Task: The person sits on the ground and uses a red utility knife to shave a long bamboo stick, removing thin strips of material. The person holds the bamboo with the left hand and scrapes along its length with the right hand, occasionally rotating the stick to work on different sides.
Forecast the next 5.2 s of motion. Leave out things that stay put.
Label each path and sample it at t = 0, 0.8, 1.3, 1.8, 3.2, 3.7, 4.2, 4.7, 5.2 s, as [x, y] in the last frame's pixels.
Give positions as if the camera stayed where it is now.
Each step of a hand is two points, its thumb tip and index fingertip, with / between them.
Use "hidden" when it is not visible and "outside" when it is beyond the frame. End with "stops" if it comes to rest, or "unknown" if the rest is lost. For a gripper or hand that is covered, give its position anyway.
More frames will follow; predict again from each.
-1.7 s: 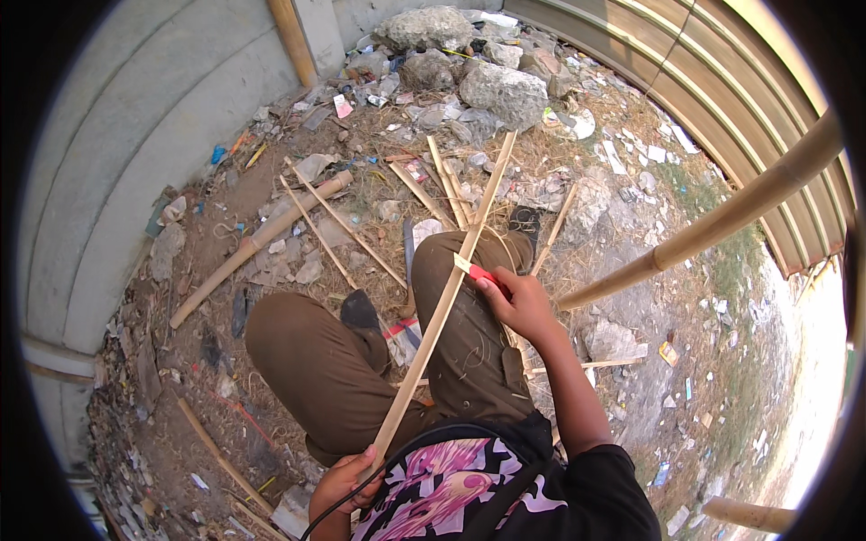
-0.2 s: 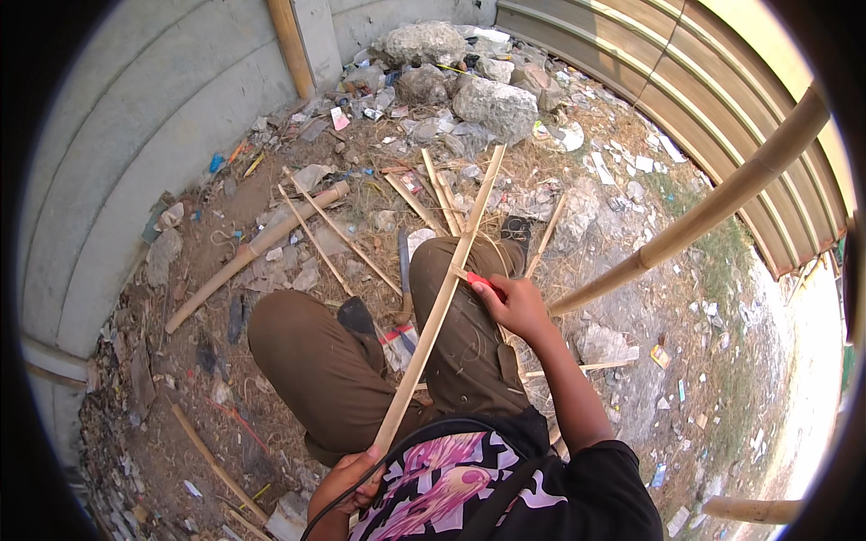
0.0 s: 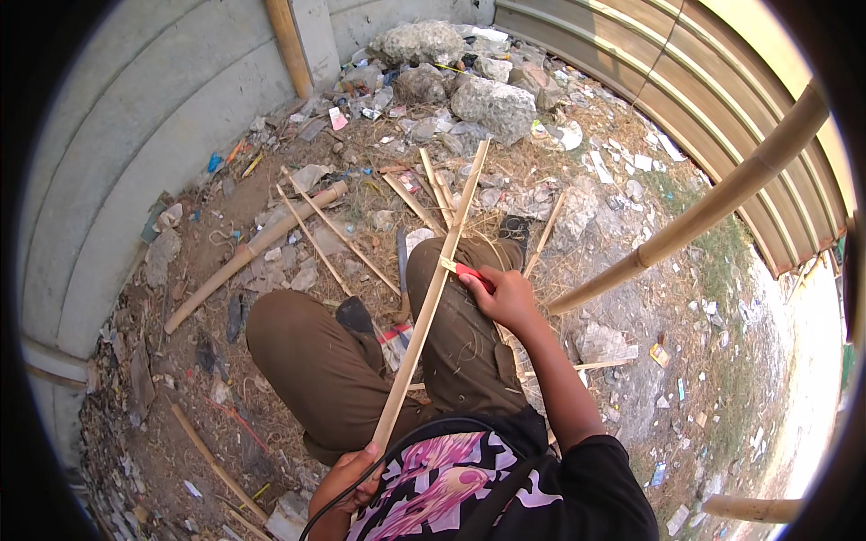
red utility knife: [470, 275] [494, 253] [476, 284] [470, 285] [466, 287] [473, 254] [475, 288] [470, 282] [478, 287]
right hand: [466, 279]/[480, 285] [494, 255]/[486, 272] [478, 290]/[488, 297] [469, 291]/[481, 296] [462, 293]/[476, 298] [466, 249]/[474, 264] [472, 295]/[489, 298] [469, 282]/[470, 290] [477, 290]/[487, 301]

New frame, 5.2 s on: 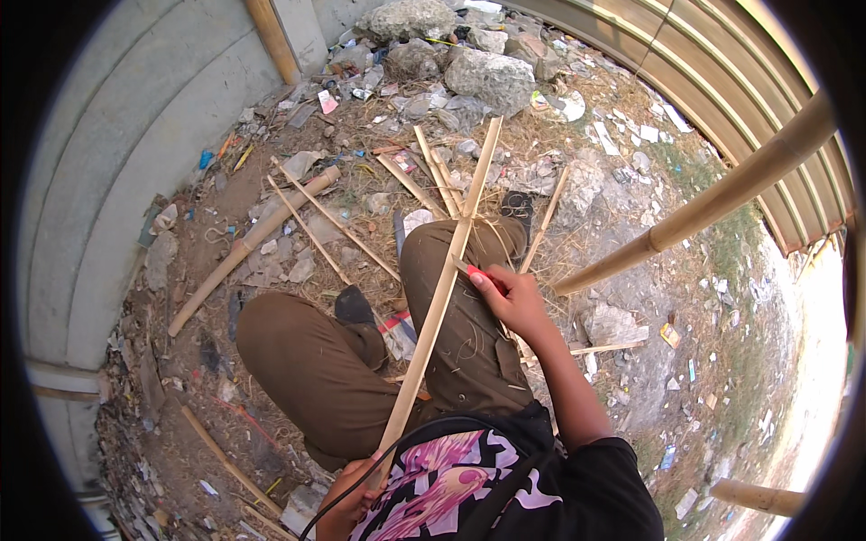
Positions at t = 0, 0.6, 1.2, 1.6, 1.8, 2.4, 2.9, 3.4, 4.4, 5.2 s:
long split bamboo stick: [441, 295] [439, 297] [435, 288] [434, 287] [434, 287] [428, 284] [431, 281] [437, 283] [478, 295] [475, 298]
red utility knife: [478, 275] [481, 268] [484, 229] [466, 261] [471, 270] [471, 234] [459, 253] [497, 234] [553, 246] [526, 268]
left hand: [374, 447]/[385, 477] [381, 452]/[397, 460] [374, 450]/[389, 466] [366, 447]/[375, 476] [366, 449]/[373, 476] [368, 445]/[377, 477] [365, 446]/[374, 478] [368, 450]/[375, 481] [369, 450]/[378, 478] [373, 446]/[381, 473]
right hand: [476, 278]/[489, 289] [477, 274]/[494, 275] [487, 228]/[493, 258] [467, 265]/[481, 280] [472, 276]/[485, 284] [463, 236]/[477, 247] [459, 258]/[477, 270] [495, 235]/[509, 250] [519, 259]/[524, 227] [514, 251]/[517, 261]

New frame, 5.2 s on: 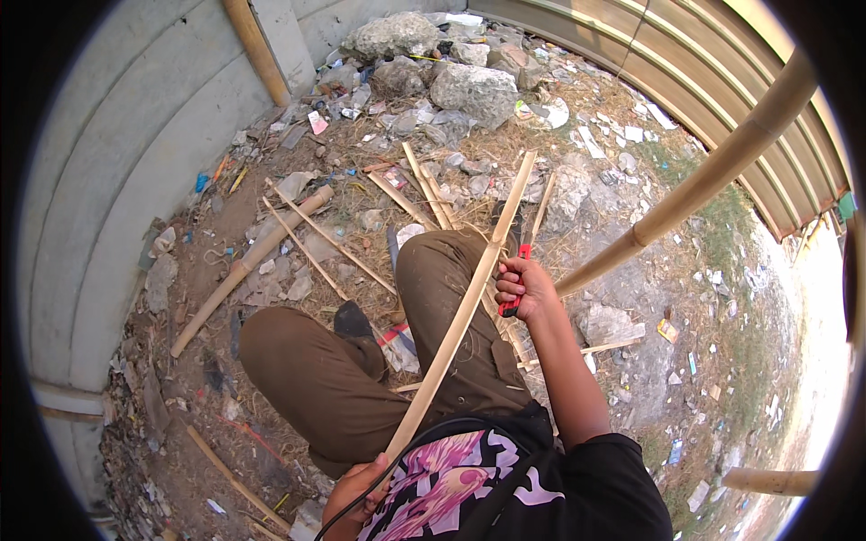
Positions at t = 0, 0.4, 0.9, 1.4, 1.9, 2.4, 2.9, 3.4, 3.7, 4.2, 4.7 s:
long split bamboo stick: [468, 306] [466, 305] [448, 229] [479, 153] [600, 242] [517, 174] [528, 167] [553, 159] [567, 161] [594, 174] [571, 165]
red utility knife: [517, 275] [540, 280] [455, 371] [485, 395] [662, 154] [509, 375] [528, 307] [542, 313] [516, 377] [606, 219] [614, 119]
left hand: [377, 453]/[385, 480] [381, 452]/[390, 479] [401, 412]/[418, 442] [431, 436]/[453, 458] [469, 453]/[478, 468] [463, 424]/[482, 443] [475, 432]/[485, 451] [474, 427]/[486, 449] [472, 427]/[482, 453] [487, 439]/[492, 456] [474, 437]/[489, 455]
right hand: [504, 259]/[507, 268] [551, 251]/[530, 265] [456, 388]/[463, 371] [485, 405]/[502, 378] [662, 168]/[650, 170] [494, 346]/[514, 359] [511, 274]/[512, 291] [519, 280]/[528, 295] [491, 344]/[510, 350] [575, 193]/[571, 204] [591, 105]/[594, 132]

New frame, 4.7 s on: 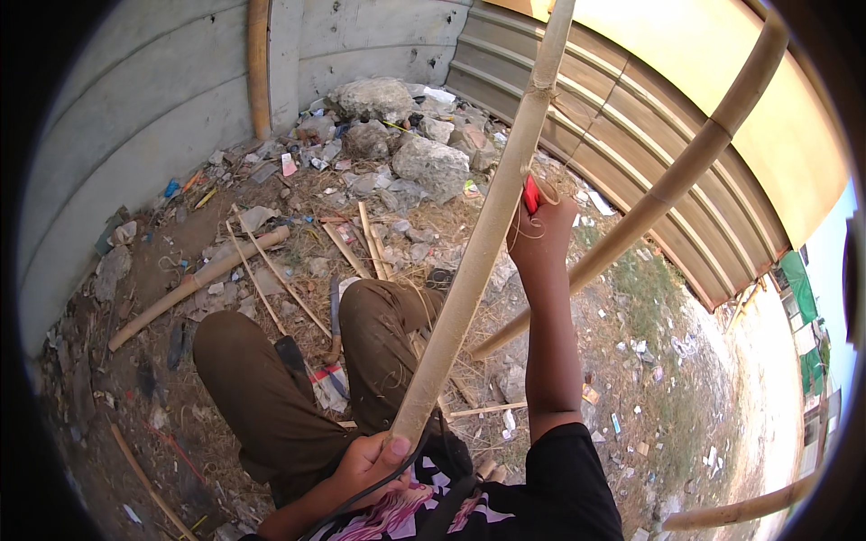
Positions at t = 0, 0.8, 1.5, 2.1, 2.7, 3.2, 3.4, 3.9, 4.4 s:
long split bamboo stick: [492, 227] [452, 205] [477, 215] [442, 185] [426, 189] [411, 198] [442, 215] [454, 220] [426, 198]
red utility knife: [530, 195] [430, 351] [487, 266] [407, 393] [412, 396] [404, 399] [426, 372] [483, 207] [412, 374]
left hand: [399, 438]/[412, 463] [395, 410]/[395, 428] [395, 421]/[409, 421] [387, 414]/[395, 412] [374, 416]/[392, 414] [371, 413]/[376, 417] [384, 424]/[390, 400] [392, 433]/[391, 426] [397, 422]/[393, 385]
right hand: [514, 184]/[515, 205] [420, 313]/[427, 336] [468, 252]/[474, 269] [397, 355]/[413, 369] [400, 357]/[417, 378] [391, 358]/[407, 379] [412, 334]/[422, 358] [467, 202]/[470, 220] [402, 342]/[421, 357]

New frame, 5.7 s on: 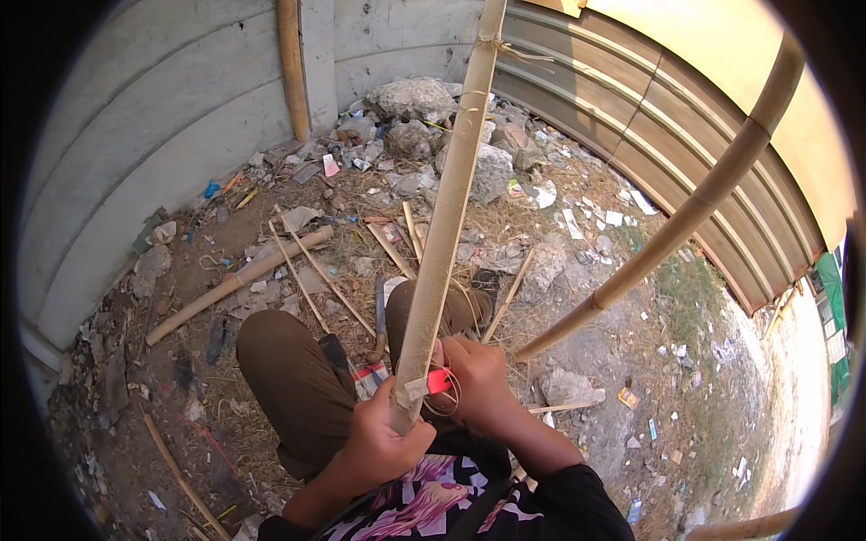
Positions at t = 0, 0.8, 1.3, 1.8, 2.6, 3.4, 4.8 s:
long split bamboo stick: [452, 200] [515, 243] [436, 201] [482, 226] [469, 208] [455, 203] [505, 231]
red utility knife: [437, 381] [568, 148] [437, 351] [516, 195] [461, 328] [447, 354] [499, 316]
left hand: [426, 421]/[420, 384] [446, 463]/[437, 437] [418, 416]/[414, 387] [441, 440]/[421, 416] [432, 426]/[414, 405] [430, 419]/[414, 398] [449, 451]/[435, 426]
right hand: [429, 350]/[445, 365] [550, 151]/[553, 168] [436, 320]/[448, 329] [515, 189]/[521, 202] [458, 281]/[468, 303] [449, 312]/[461, 327] [489, 287]/[493, 301]

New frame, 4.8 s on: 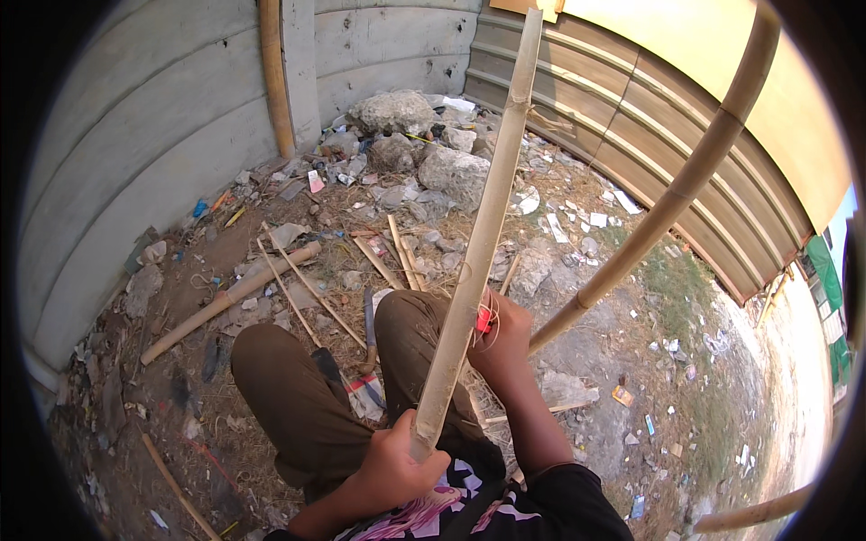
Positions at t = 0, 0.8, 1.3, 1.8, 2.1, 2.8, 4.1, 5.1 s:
long split bamboo stick: [484, 237] [433, 220] [574, 275] [468, 233] [512, 263] [500, 275] [460, 273] [408, 358]
red utility knife: [483, 319] [422, 399] [485, 313] [450, 392] [546, 230] [550, 194] [515, 422] [461, 333]
left hand: [441, 454]/[426, 430] [418, 435]/[419, 407] [463, 477]/[467, 449] [429, 447]/[428, 420] [437, 470]/[436, 441] [420, 480]/[421, 454] [392, 464]/[392, 441] [334, 504]/[335, 504]
right hand: [472, 291]/[477, 306] [405, 376]/[418, 367] [464, 297]/[469, 324] [440, 367]/[454, 362] [523, 229]/[536, 241] [540, 203]/[551, 206] [508, 429]/[517, 428] [466, 340]/[468, 346]

